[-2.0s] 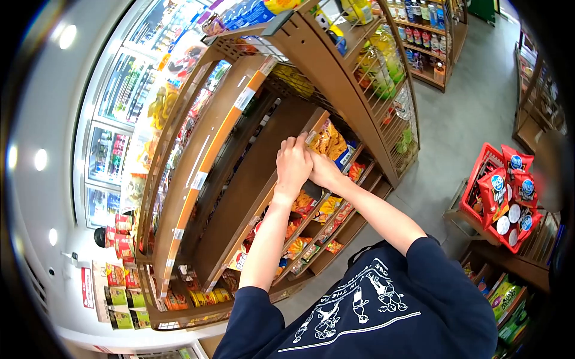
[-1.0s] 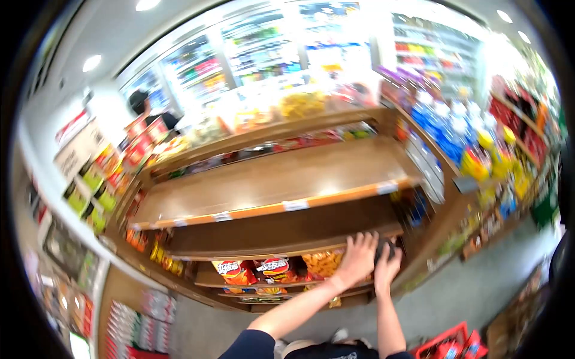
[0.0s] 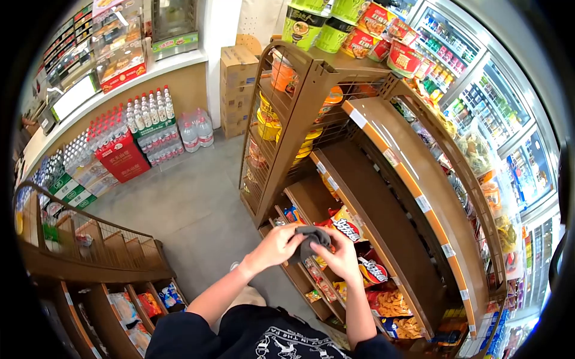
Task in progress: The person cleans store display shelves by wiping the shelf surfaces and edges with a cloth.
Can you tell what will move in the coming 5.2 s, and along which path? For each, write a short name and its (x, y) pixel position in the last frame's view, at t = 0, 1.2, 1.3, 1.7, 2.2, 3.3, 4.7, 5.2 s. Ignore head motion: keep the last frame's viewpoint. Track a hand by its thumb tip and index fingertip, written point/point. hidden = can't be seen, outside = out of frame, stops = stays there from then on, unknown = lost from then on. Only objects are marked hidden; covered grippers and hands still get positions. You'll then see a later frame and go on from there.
dark gray cloth: (311, 241) (343, 154) (343, 150) (332, 156) (327, 156) stops
left hand: (302, 236)/(311, 228) (337, 148)/(341, 146) (337, 146)/(340, 145) (315, 166)/(314, 160) (329, 169)/(313, 150) (340, 175)/(314, 146) (324, 168)/(318, 146) (334, 176)/(317, 145)
right hand: (312, 247)/(317, 229) (353, 160)/(355, 149) (347, 162)/(350, 148) (334, 147)/(338, 151) (327, 144)/(330, 161) (329, 165)/(333, 160) stops

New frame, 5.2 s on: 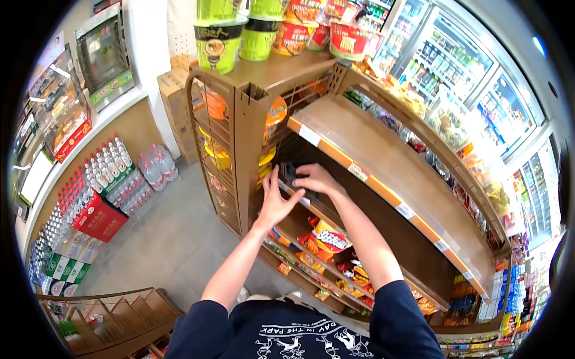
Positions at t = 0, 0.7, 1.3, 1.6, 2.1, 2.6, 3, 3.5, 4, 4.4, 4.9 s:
dark gray cloth: (289, 174) (296, 175) (315, 187) (324, 197) (323, 193) (324, 191) (333, 201) (338, 201) (340, 200) (350, 210) (359, 218)
left hand: (301, 193)/(275, 165) (305, 199)/(275, 166) (303, 200)/(276, 166) (304, 199)/(276, 166) (303, 200)/(275, 169) (308, 207)/(307, 189) (306, 203)/(305, 188) (342, 235)/(328, 196) (341, 228)/(332, 199) (342, 229)/(330, 200) (342, 228)/(329, 206)
right hand: (295, 184)/(294, 175) (301, 188)/(300, 178) (314, 201)/(319, 189) (324, 210)/(326, 198) (319, 205)/(323, 202) (319, 206)/(324, 200) (330, 215)/(335, 208) (329, 214)/(335, 209) (330, 217)/(337, 208) (347, 228)/(350, 216) (354, 235)/(360, 225)

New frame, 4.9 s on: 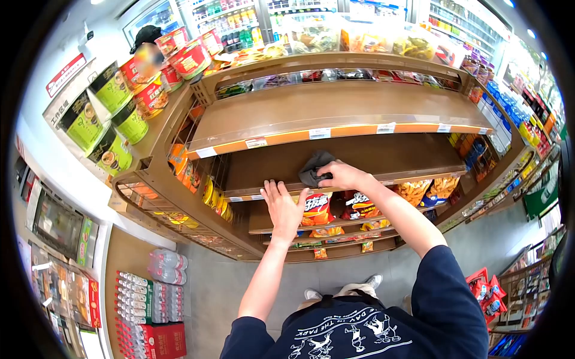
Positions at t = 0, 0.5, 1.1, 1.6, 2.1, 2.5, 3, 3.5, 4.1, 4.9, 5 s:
dark gray cloth: (315, 170) (333, 168) (347, 164) (371, 163) (393, 162) (398, 161) (398, 162) (430, 160) (443, 158) (457, 164) (458, 163)
left hand: (305, 190)/(280, 183) (305, 187)/(287, 175) (343, 182)/(342, 175) (366, 180)/(364, 173) (387, 176)/(385, 171) (395, 175)/(393, 170) (394, 174)/(390, 166) (429, 173)/(425, 167) (443, 171)/(439, 165) (458, 169)/(454, 164) (460, 168)/(457, 163)
right hand: (321, 185)/(320, 174) (386, 173)/(387, 159) (403, 187)/(408, 168) (404, 186)/(409, 168) (397, 178)/(408, 171) (395, 181)/(409, 171) (437, 179)/(447, 163) (439, 187)/(448, 166) (450, 182)/(459, 164) (459, 185)/(466, 169) (459, 185)/(466, 169)

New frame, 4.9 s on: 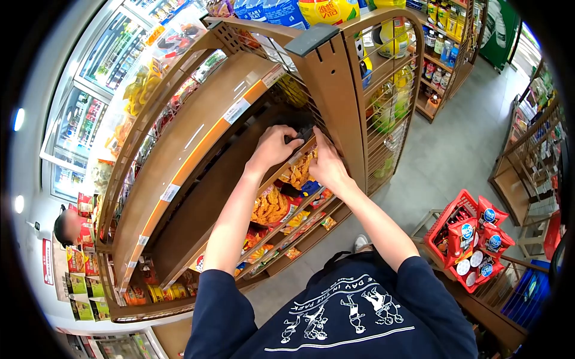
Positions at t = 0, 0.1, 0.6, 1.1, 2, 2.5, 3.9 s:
dark gray cloth: (300, 134) (302, 129) (259, 125) (217, 180) (183, 287) (177, 322) (164, 336)
left hand: (300, 143)/(293, 139) (306, 136)/(299, 132) (242, 130)/(248, 136) (205, 202)/(206, 195) (172, 299)/(173, 289) (172, 327)/(173, 324) (157, 351)/(155, 350)
right hand: (315, 161)/(318, 127) (316, 161)/(319, 127) (313, 149)/(314, 126) (312, 144)/(312, 125) (178, 273)/(183, 267) (165, 315)/(166, 301) (161, 313)/(165, 312)

